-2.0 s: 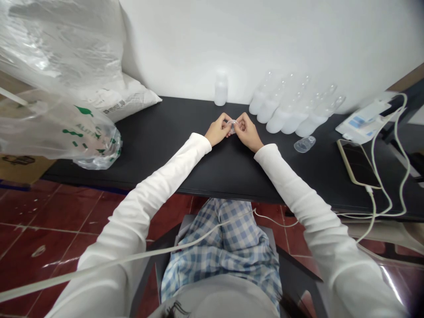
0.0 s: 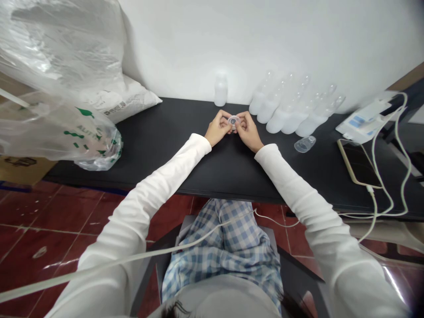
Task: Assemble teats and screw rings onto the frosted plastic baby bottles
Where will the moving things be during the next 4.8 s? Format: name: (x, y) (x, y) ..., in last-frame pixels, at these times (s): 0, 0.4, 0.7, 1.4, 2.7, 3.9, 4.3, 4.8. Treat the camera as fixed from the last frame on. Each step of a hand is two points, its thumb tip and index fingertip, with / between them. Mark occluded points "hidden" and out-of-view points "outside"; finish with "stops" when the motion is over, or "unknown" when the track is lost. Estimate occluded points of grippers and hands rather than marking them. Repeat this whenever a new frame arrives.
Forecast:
left hand: (235, 124)/(230, 119) (234, 125)/(232, 121) (235, 123)/(232, 119) (232, 125)/(231, 123) (231, 126)/(231, 121) (229, 124)/(233, 115) (212, 117)/(213, 104) (224, 100)/(214, 88)
right hand: (231, 119)/(234, 119) (230, 121)/(235, 122) (234, 117)/(236, 120) (230, 121)/(235, 122) (230, 120)/(235, 121) (237, 114)/(237, 119) (239, 120)/(243, 119) (235, 125)/(239, 120)

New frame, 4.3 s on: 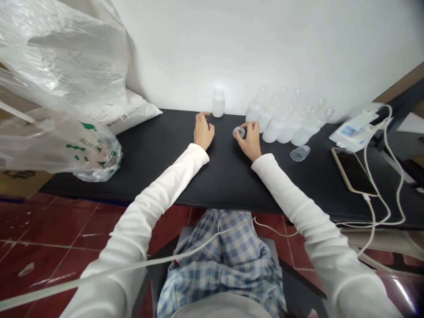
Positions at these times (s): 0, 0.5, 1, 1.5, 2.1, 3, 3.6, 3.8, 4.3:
frosted plastic baby bottle: (219, 102) (218, 102) (217, 120) (218, 129) (210, 133) stops
screw ring with clear teat: (238, 133) (236, 134) (240, 127) (235, 129) (227, 133) (229, 136) stops
left hand: (210, 127)/(211, 116) (222, 112)/(212, 101) (216, 128)/(213, 114) (221, 136)/(221, 123) (209, 115)/(212, 131) (212, 120)/(212, 132) stops
right hand: (236, 130)/(240, 129) (233, 135)/(236, 130) (236, 128)/(243, 124) (236, 136)/(236, 127) (234, 139)/(227, 134) (229, 136)/(227, 129) (228, 140)/(226, 127) (226, 139)/(228, 128) (225, 140)/(229, 126)

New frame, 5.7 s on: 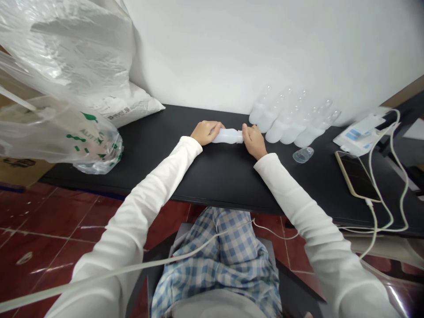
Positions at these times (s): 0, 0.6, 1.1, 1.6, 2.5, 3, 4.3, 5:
clear plastic bottle cap: (303, 155) (303, 155) (303, 155) (303, 155) (303, 155) hidden (252, 130) (248, 131)
left hand: (221, 124)/(224, 131) (217, 118)/(222, 128) (220, 121)/(223, 130) (221, 121)/(225, 132) (222, 123)/(225, 132) (221, 119)/(224, 130) (216, 111)/(220, 127) (210, 110)/(217, 126)
right hand: (241, 124)/(242, 140) (241, 125)/(237, 131) (240, 127)/(238, 135) (242, 132)/(238, 135) (293, 140)/(306, 150) unknown

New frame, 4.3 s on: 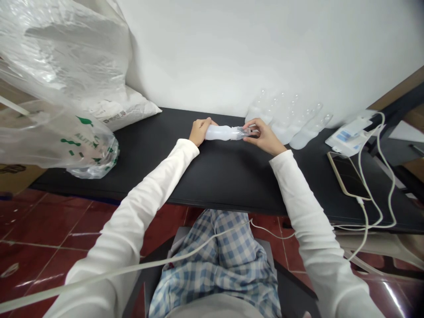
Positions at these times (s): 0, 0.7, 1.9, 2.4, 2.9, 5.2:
frosted plastic baby bottle: (217, 133) (215, 132) (226, 142) (227, 139) (227, 121) (234, 111)
screw ring with clear teat: (236, 133) (233, 133) (240, 143) (243, 140) (238, 114) (237, 96)
clear plastic bottle cap: (248, 133) (244, 133) hidden (250, 140) (244, 111) (239, 89)
left hand: (212, 114)/(216, 130) (206, 113)/(214, 129) (221, 135)/(225, 135) (229, 141)/(230, 131) (226, 126)/(223, 119) unknown

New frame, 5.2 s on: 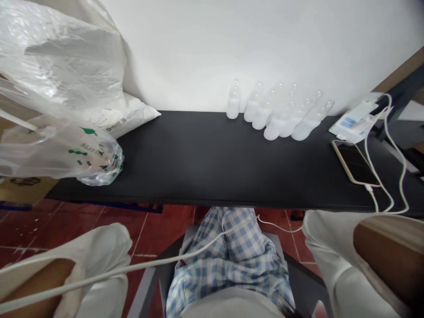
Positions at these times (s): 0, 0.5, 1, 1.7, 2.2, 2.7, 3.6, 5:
frosted plastic baby bottle: (233, 107) (233, 107) (232, 112) (218, 118) (229, 133) (227, 138) (227, 139) (221, 138)
screw ring with clear teat: (235, 92) (235, 92) hidden hidden (241, 133) (242, 138) (241, 139) (239, 134)
clear plastic bottle cap: (235, 85) (235, 85) hidden hidden (247, 133) (248, 138) (248, 139) (246, 132)

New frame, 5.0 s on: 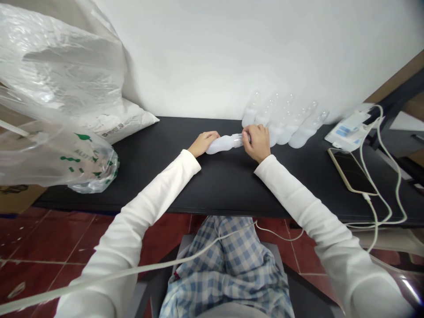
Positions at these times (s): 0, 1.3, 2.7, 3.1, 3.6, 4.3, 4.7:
frosted plastic baby bottle: (219, 145) (220, 139) (192, 116) stops
left hand: (219, 134)/(218, 142) (216, 126)/(217, 137) (192, 121)/(187, 118) (195, 124)/(187, 119) (190, 125)/(184, 117) (232, 132)/(229, 140) (235, 132)/(227, 142)
right hand: (241, 132)/(241, 135) (235, 140)/(236, 135) (236, 145)/(235, 135) (235, 144)/(231, 134) (234, 143)/(233, 130) (233, 135)/(239, 138) (234, 135)/(239, 143)

